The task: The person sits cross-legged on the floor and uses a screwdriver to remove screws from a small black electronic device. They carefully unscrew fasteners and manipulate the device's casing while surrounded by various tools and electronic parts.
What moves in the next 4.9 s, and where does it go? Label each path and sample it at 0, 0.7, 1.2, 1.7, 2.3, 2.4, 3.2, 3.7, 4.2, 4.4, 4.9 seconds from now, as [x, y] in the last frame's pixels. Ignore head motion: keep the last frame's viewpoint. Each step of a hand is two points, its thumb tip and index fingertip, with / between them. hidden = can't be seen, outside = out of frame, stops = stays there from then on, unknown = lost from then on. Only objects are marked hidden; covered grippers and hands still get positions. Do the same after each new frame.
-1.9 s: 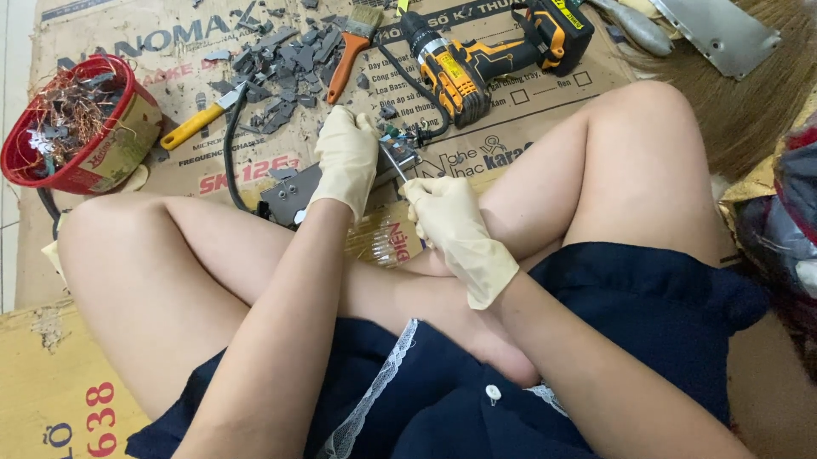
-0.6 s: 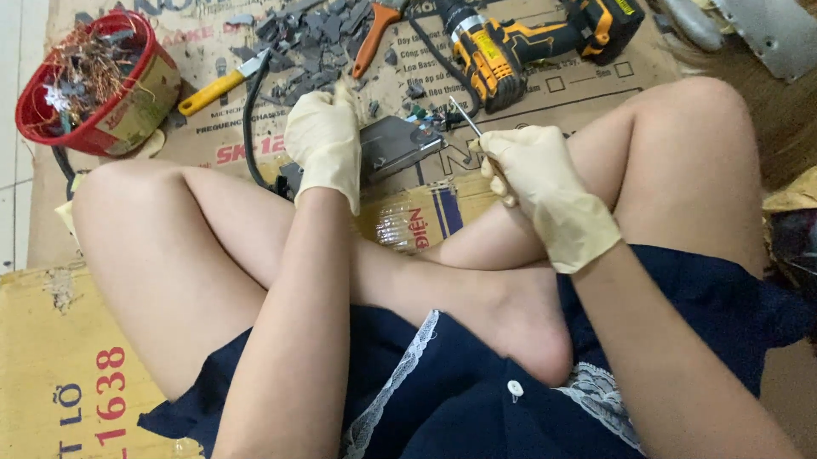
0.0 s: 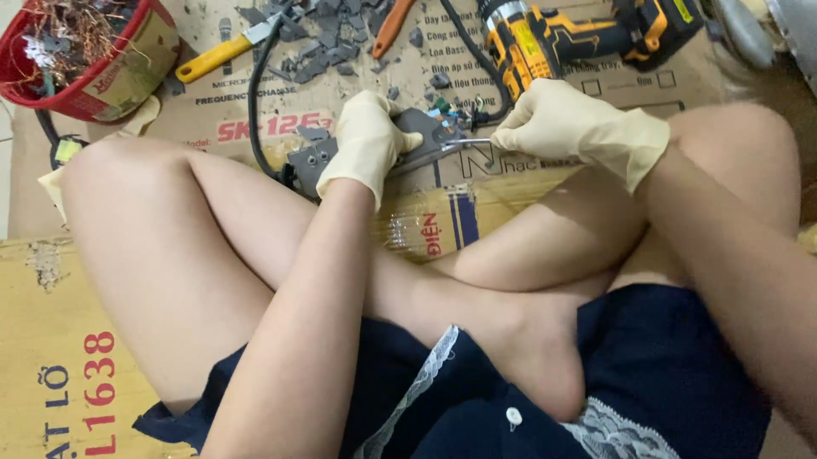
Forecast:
screwdriver with orange handle: [499, 142] [477, 129] [474, 160] [493, 144] [473, 154] [470, 159] [471, 182] [464, 188] [495, 156] [504, 151] [468, 146]
left hand: [411, 141]/[392, 115] [422, 149]/[403, 122] [420, 155]/[402, 132] [421, 148]/[405, 121] [419, 152]/[406, 131] [422, 148]/[404, 127] [392, 95]/[386, 108] [395, 95]/[381, 101] [395, 100]/[384, 108] [398, 100]/[388, 111] [402, 109]/[397, 127]
right hand: [507, 144]/[510, 150] [478, 131]/[491, 141] [471, 160]/[475, 186] [502, 141]/[506, 164] [460, 151]/[482, 163] [453, 152]/[484, 172] [459, 198]/[470, 211] [447, 199]/[457, 218] [474, 159]/[484, 183] [494, 154]/[495, 166] [465, 148]/[473, 172]

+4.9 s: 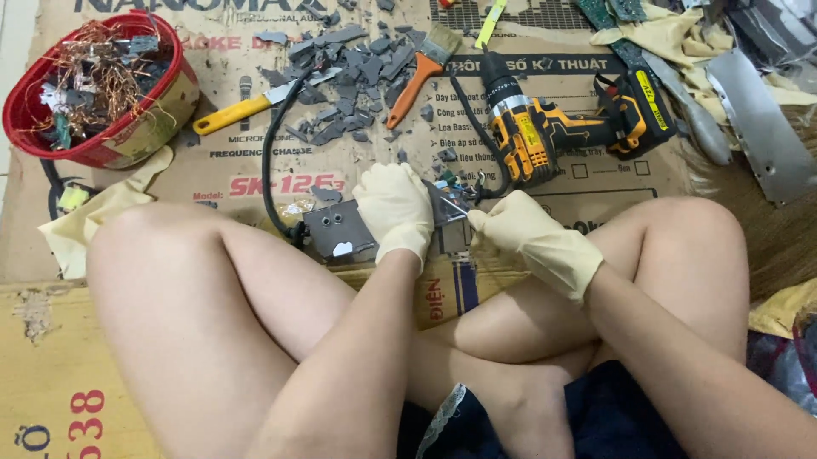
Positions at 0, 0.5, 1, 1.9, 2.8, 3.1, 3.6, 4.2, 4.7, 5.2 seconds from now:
screwdriver with orange handle: [475, 215] [477, 210] [478, 206] [469, 221] [444, 234] [448, 229] [455, 235] [445, 255] [448, 264] [452, 263]
left hand: [410, 167]/[403, 183] [407, 166]/[401, 181] [412, 167]/[406, 181] [412, 159]/[406, 174] [411, 159]/[404, 172] [411, 155]/[400, 171] [441, 193]/[433, 174] [439, 188]/[429, 174] [439, 179]/[423, 176] [429, 182]/[418, 175]
right hand: [473, 218]/[478, 240] [475, 212]/[486, 235] [479, 210]/[491, 234] [461, 208]/[457, 233] [444, 234]/[431, 245] [453, 227]/[439, 244] [458, 232]/[452, 253] [443, 258]/[441, 270] [450, 264]/[438, 278] [455, 262]/[439, 275]

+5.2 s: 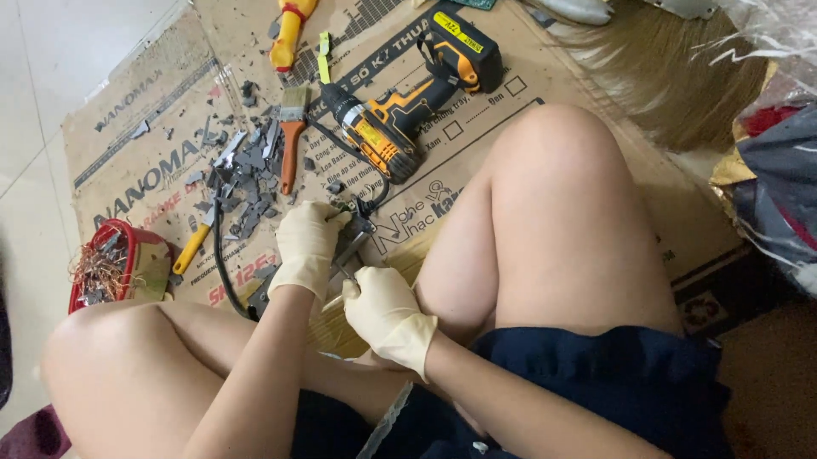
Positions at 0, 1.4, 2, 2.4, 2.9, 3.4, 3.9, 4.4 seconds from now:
screwdriver with orange handle: [354, 282] [359, 252] [355, 251] [354, 251] [351, 253] [350, 251] [363, 244] [345, 262]
dark gray electronic device with cables: [310, 263] [295, 270] [295, 270] [295, 270] [295, 270] [295, 270] [313, 261] [302, 269]
left hand: [345, 218]/[337, 216] [315, 191]/[312, 208] [311, 186]/[308, 206] [313, 195]/[310, 213] [280, 196]/[285, 206] [276, 194]/[282, 198] [307, 210]/[313, 217] [301, 219]/[313, 231]
right hand: [346, 282]/[355, 296] [361, 251]/[367, 266] [357, 252]/[362, 263] [354, 249]/[362, 260] [351, 256]/[353, 270] [351, 254]/[350, 270] [365, 246]/[366, 260] [334, 251]/[345, 268]

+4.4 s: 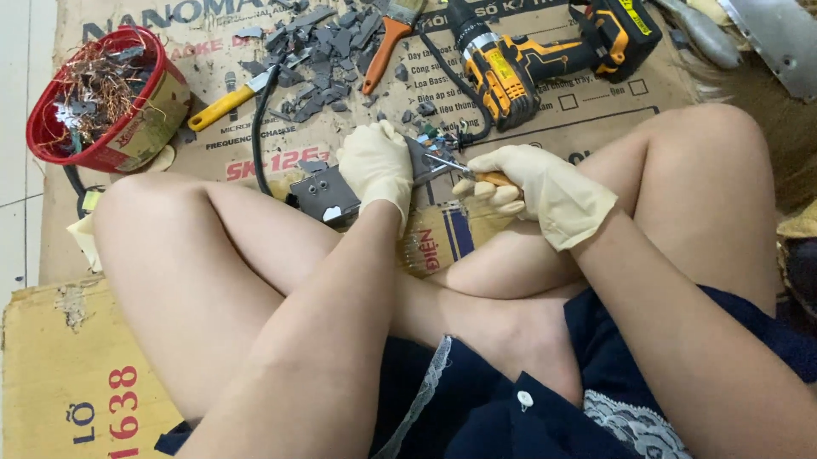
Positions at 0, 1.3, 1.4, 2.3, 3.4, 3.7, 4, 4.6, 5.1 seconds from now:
screwdriver with orange handle: [475, 175] [430, 167] [450, 170] [470, 159] [464, 160] [464, 160] [464, 157] [460, 172] [455, 177]
left hand: [385, 126]/[385, 145] [388, 123]/[387, 145] [387, 120]/[385, 140] [420, 131]/[417, 135] [435, 144]/[436, 140] [435, 143]/[437, 139] [378, 100]/[360, 29] [378, 123]/[376, 142] [382, 125]/[379, 143]
right hand: [462, 160]/[477, 180] [434, 166]/[424, 180] [452, 174]/[445, 188] [477, 160]/[456, 176] [473, 157]/[455, 175] [473, 158]/[453, 174] [467, 159]/[451, 176] [456, 176]/[463, 193] [462, 179]/[462, 201]

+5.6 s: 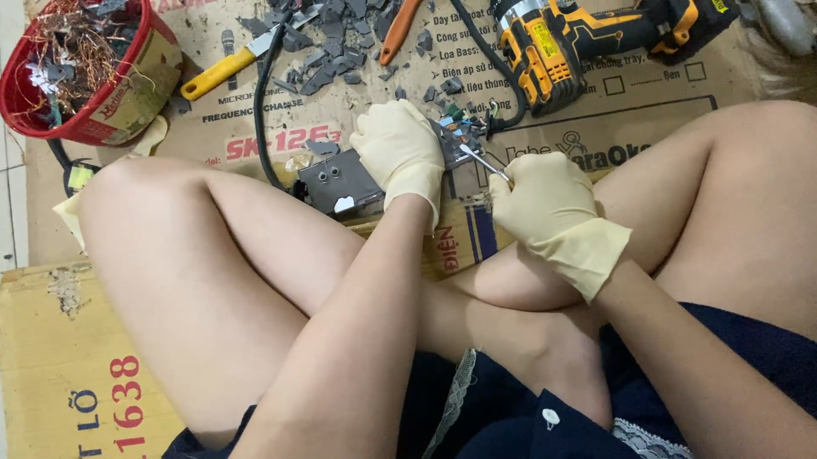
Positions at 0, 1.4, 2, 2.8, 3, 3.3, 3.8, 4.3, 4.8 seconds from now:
screwdriver with orange handle: [504, 177] [501, 141] [503, 152] [506, 167] [511, 160] [502, 146] [487, 124] [489, 167] [500, 166]
dark gray electronic device with cables: [386, 164] [385, 167] [392, 170] [390, 186] [393, 185] [384, 186] [380, 181] [385, 183] [388, 183]
left hand: [403, 104]/[398, 122] [403, 104]/[400, 126] [413, 107]/[404, 129] [404, 124]/[394, 143] [404, 128]/[394, 147] [406, 127]/[397, 143] [399, 121]/[391, 136] [408, 121]/[400, 137] [414, 120]/[407, 135]
right hand: [498, 177]/[505, 193] [502, 144]/[497, 174] [501, 153]/[505, 185] [516, 172]/[521, 174] [518, 163]/[531, 169] [513, 144]/[518, 148] [499, 123]/[494, 120] [486, 177]/[496, 185] [501, 172]/[500, 179]

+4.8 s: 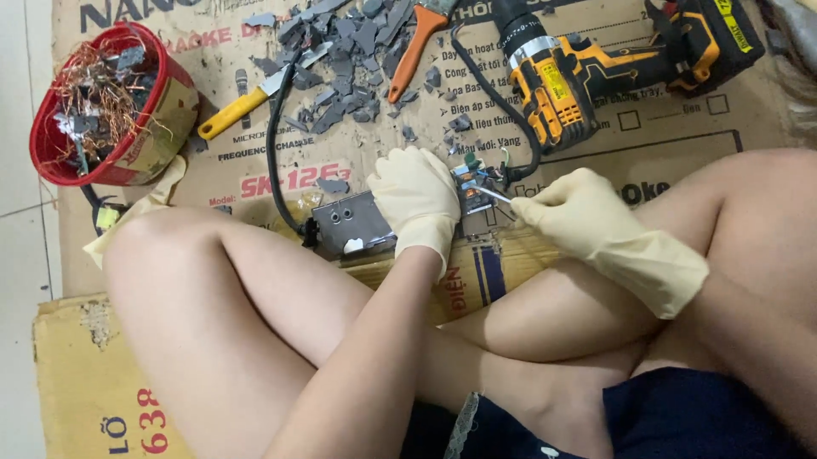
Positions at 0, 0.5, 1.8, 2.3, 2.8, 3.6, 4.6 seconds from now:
screwdriver with orange handle: [518, 204] [513, 209] [494, 210] [501, 207] [521, 168] [545, 218] [537, 209]
right hand: [519, 212]/[518, 215] [506, 214]/[528, 227] [491, 208]/[496, 243] [500, 195]/[493, 221] [520, 172]/[523, 182] [553, 222]/[556, 231] [536, 208]/[556, 237]

